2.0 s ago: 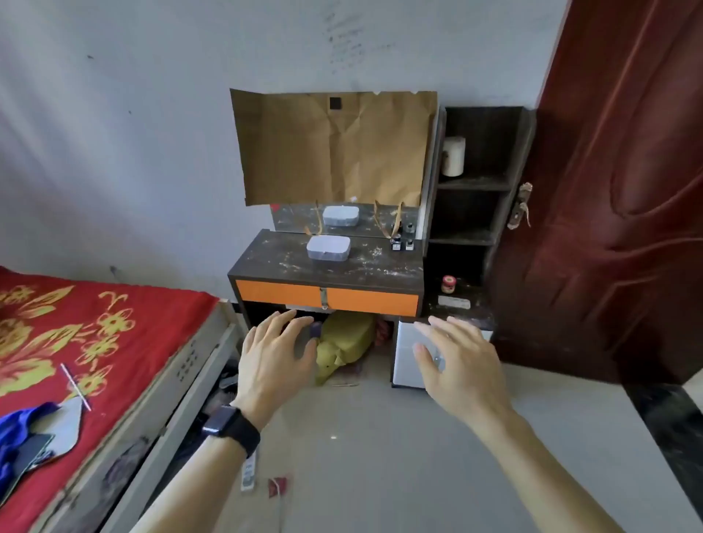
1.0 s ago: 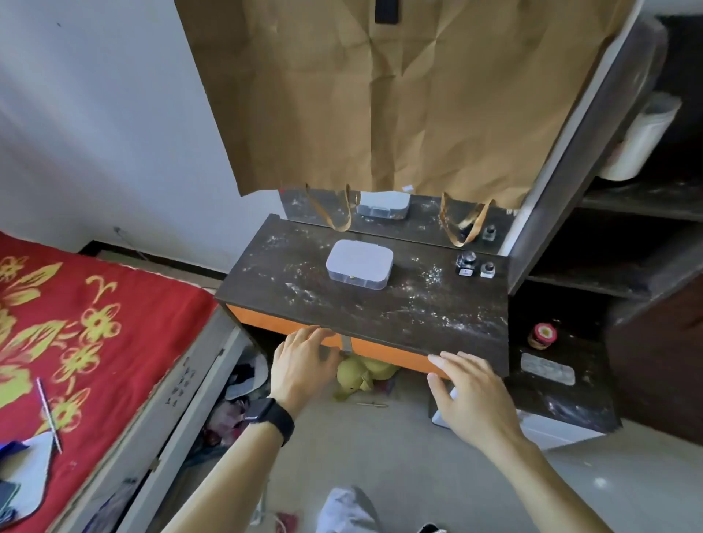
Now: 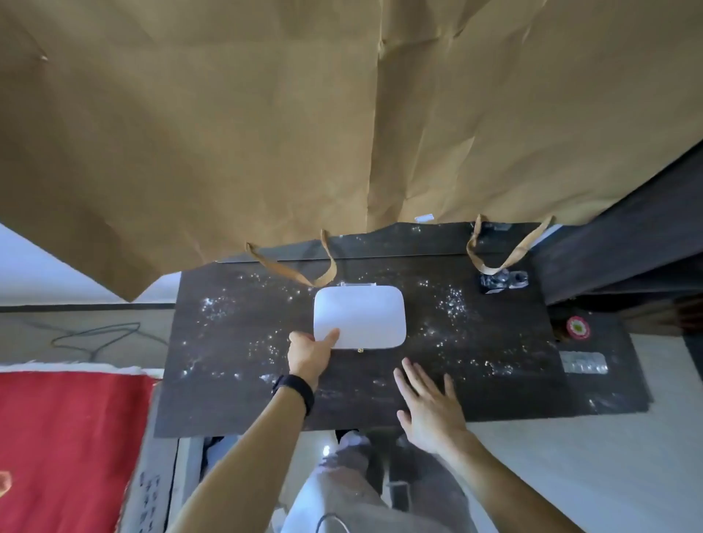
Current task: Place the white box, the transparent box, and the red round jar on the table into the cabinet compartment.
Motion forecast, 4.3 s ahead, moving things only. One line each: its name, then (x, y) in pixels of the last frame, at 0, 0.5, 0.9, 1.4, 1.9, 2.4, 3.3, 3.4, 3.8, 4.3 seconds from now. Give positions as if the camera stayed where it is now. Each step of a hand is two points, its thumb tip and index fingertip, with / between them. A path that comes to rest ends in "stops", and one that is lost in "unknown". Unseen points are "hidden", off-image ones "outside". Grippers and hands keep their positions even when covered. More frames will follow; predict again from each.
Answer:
white rounded box: (359, 318) (359, 327) (360, 337) (461, 343) (671, 355) outside outside stops
flat transparent box: (583, 363) (583, 363) (583, 363) (583, 363) (583, 363) (583, 363) (583, 363) (583, 363) (578, 361) (602, 377)
left hand: (337, 328)/(315, 341) (334, 344)/(315, 357) (334, 351)/(324, 344) (434, 360)/(407, 339) (646, 367)/(613, 343) outside (642, 378)/(615, 331) (626, 403)/(604, 357) (583, 414)/(575, 376) (607, 380)/(596, 343)
right hand: (401, 409)/(399, 368) (407, 362)/(417, 346) (396, 347)/(401, 333) (505, 367)/(515, 349) outside/(699, 379) outside/(701, 286) (683, 324)/(667, 323) (658, 360)/(645, 361) (602, 379)/(602, 348) (623, 397)/(628, 381)

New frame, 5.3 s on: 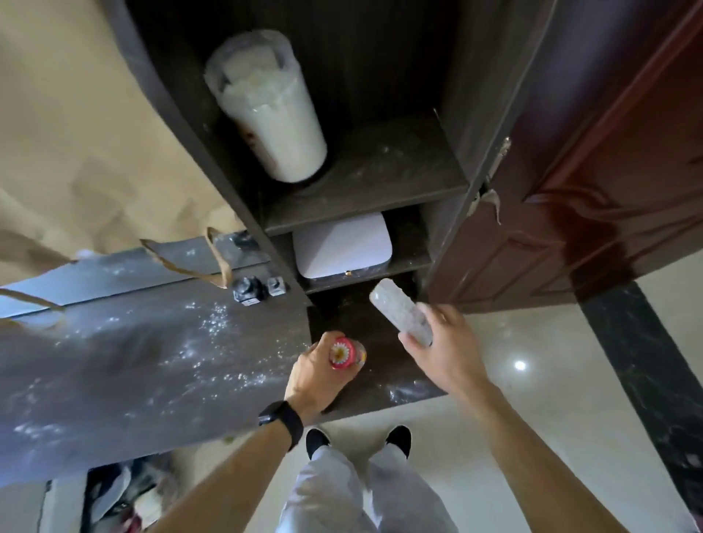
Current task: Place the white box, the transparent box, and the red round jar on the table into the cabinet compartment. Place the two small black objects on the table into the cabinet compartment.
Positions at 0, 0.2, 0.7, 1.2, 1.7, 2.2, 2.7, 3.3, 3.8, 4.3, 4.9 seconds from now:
flat transparent box: (401, 311) (353, 258) (327, 261) (334, 252) stops
red round jar: (343, 353) (308, 364) (276, 378) (349, 319) (389, 236) (381, 230) (367, 226) stops
larger black ink bottle: (248, 290) (248, 290) (248, 290) (248, 290) (248, 290) (248, 290) (248, 290) (248, 290) (248, 290) (250, 288) (256, 336)
smaller black-capped ink bottle: (277, 286) (277, 286) (277, 286) (277, 286) (277, 286) (277, 286) (277, 286) (277, 286) (277, 286) (274, 286) (306, 343)
left hand: (362, 363)/(344, 338) (329, 373)/(307, 350) (301, 383)/(270, 361) (371, 332)/(350, 296) (347, 295)/(331, 251) (341, 299)/(330, 251) (342, 302)/(331, 252) (330, 336)/(318, 291) (237, 361)/(224, 332) (251, 298)/(242, 281) (266, 345)/(254, 327)
right hand: (404, 332)/(419, 303) (367, 276)/(374, 246) (348, 263)/(338, 236) (347, 353)/(354, 307) (371, 254)/(397, 236) (367, 246)/(387, 226) (371, 248)/(380, 223) (375, 311)/(368, 280) (280, 359)/(277, 333) (270, 302)/(270, 269) (284, 350)/(295, 335)

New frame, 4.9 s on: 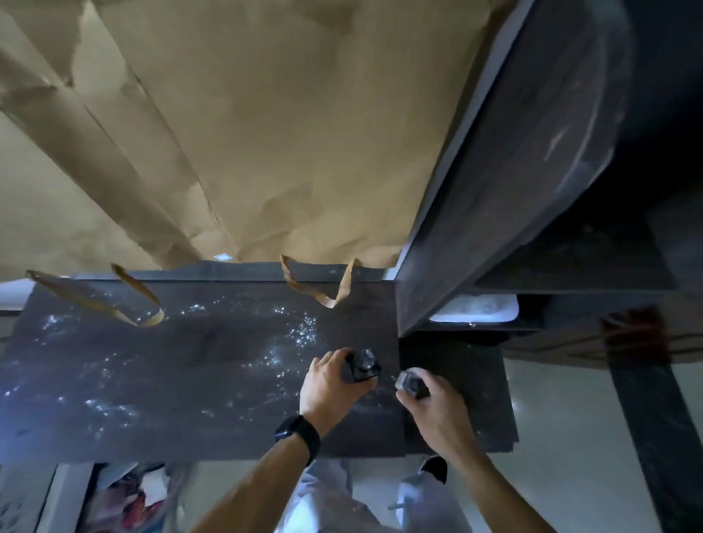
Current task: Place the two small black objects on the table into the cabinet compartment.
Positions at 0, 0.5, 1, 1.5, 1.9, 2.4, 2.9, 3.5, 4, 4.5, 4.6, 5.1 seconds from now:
larger black ink bottle: (361, 366) (543, 363) (542, 307) (544, 291) stops
smaller black-capped ink bottle: (411, 384) (587, 430) (632, 433) (548, 354) (520, 321) (525, 312) (525, 300) (526, 293) stops
left hand: (374, 378)/(356, 354) (561, 381)/(528, 346) (550, 318)/(520, 288) (521, 364)/(519, 323) (497, 348)/(478, 306) (498, 354)/(475, 308) (499, 354)/(475, 308) (500, 355)/(476, 309) (499, 356)/(477, 308) (489, 355)/(475, 310) (481, 358)/(475, 310) (479, 367)/(478, 319)
right hand: (397, 390)/(403, 374) (585, 440)/(584, 418) (625, 455)/(640, 423) (566, 363)/(561, 337) (546, 339)/(534, 307) (534, 343)/(544, 303) (521, 340)/(528, 301) (529, 341)/(526, 295) (532, 339)/(531, 293) (524, 357)/(533, 314) (518, 363)/(521, 317) (516, 363)/(520, 316)

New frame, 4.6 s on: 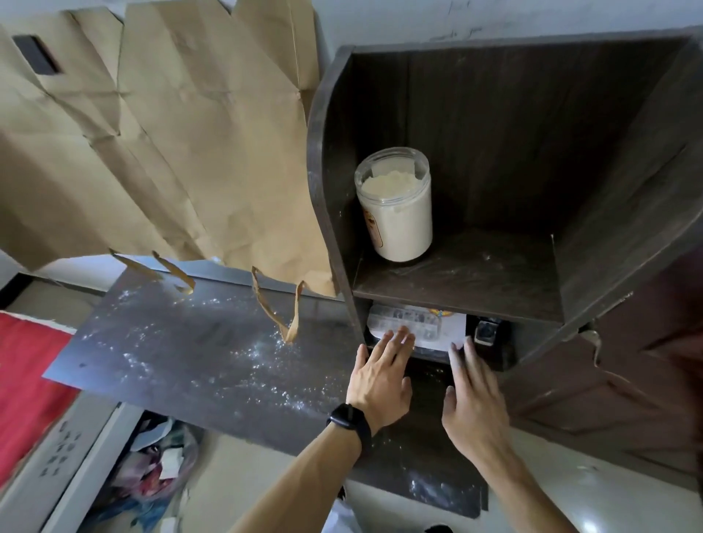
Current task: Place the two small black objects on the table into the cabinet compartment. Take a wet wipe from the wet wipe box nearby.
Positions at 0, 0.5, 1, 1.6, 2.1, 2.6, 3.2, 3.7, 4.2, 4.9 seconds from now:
left hand: (407, 378)/(409, 331) (396, 383)/(406, 339) (309, 403)/(316, 356) (190, 491)/(196, 445) outside outside unknown
right hand: (449, 394)/(454, 346) (432, 387)/(442, 341) (377, 407)/(376, 370) (288, 496)/(288, 465) outside unknown

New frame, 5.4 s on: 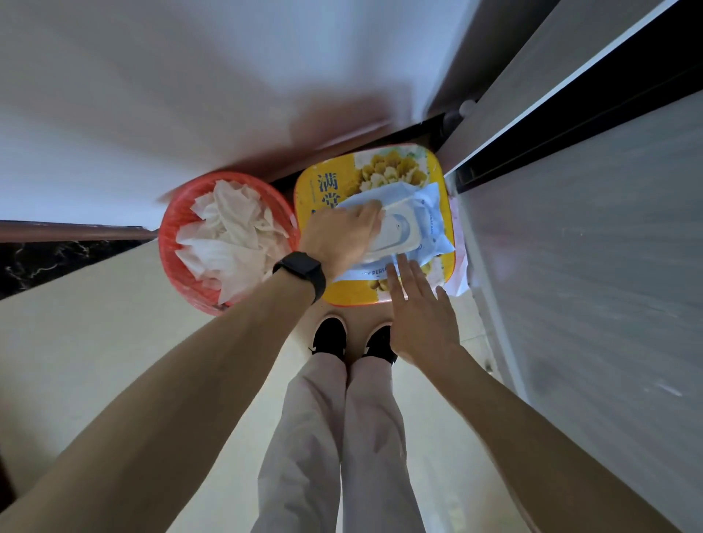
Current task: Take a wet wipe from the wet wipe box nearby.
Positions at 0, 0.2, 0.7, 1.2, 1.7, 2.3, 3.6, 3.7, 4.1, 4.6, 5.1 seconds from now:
blue wet wipe pack with flip lid: (392, 231) (385, 230) (379, 233) (380, 236) (375, 240) (382, 235) (389, 236) (387, 237) (378, 239) (355, 239) (355, 239)
white wet wipe: hidden hidden hidden hidden hidden (375, 237) (457, 313) (454, 315) (462, 322) (483, 404) hidden
left hand: (376, 217)/(366, 213) (333, 196)/(373, 165) (341, 238)/(364, 203) (359, 228)/(361, 211) (351, 233)/(359, 212) (366, 254)/(364, 220) (394, 234)/(352, 160) (389, 230)/(353, 163) (362, 297)/(380, 249) (425, 397)/(468, 283) unknown
right hand: (406, 322)/(396, 265) (396, 303)/(393, 254) (385, 227)/(405, 227) (356, 266)/(353, 264) (391, 248)/(389, 252) (385, 244)/(386, 252) (494, 308)/(493, 295) (494, 311)/(492, 298) (498, 321)/(497, 310) (556, 403)/(538, 392) unknown

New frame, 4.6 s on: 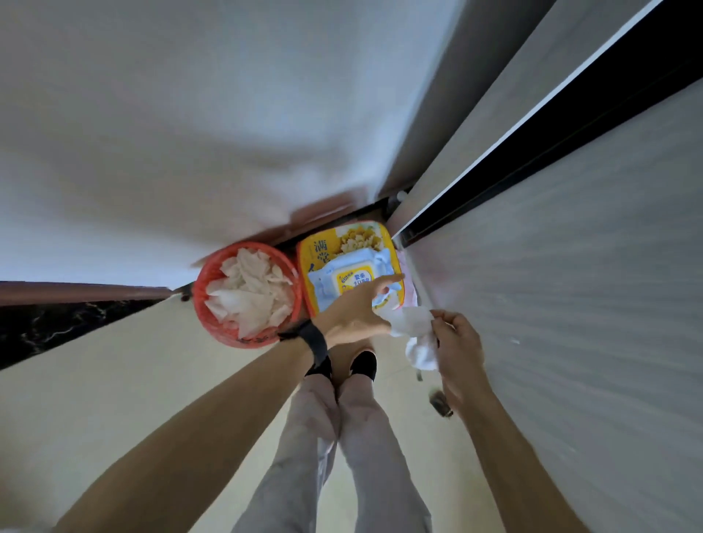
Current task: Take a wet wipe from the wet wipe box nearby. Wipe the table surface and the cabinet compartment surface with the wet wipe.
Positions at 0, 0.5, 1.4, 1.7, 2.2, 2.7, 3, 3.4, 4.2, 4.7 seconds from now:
white wet wipe: (412, 327) outside hidden hidden hidden hidden hidden hidden outside outside
left hand: (390, 328)/(402, 284) outside/(311, 512) unknown
right hand: (436, 321)/(427, 314) (420, 476)/(398, 430) unknown

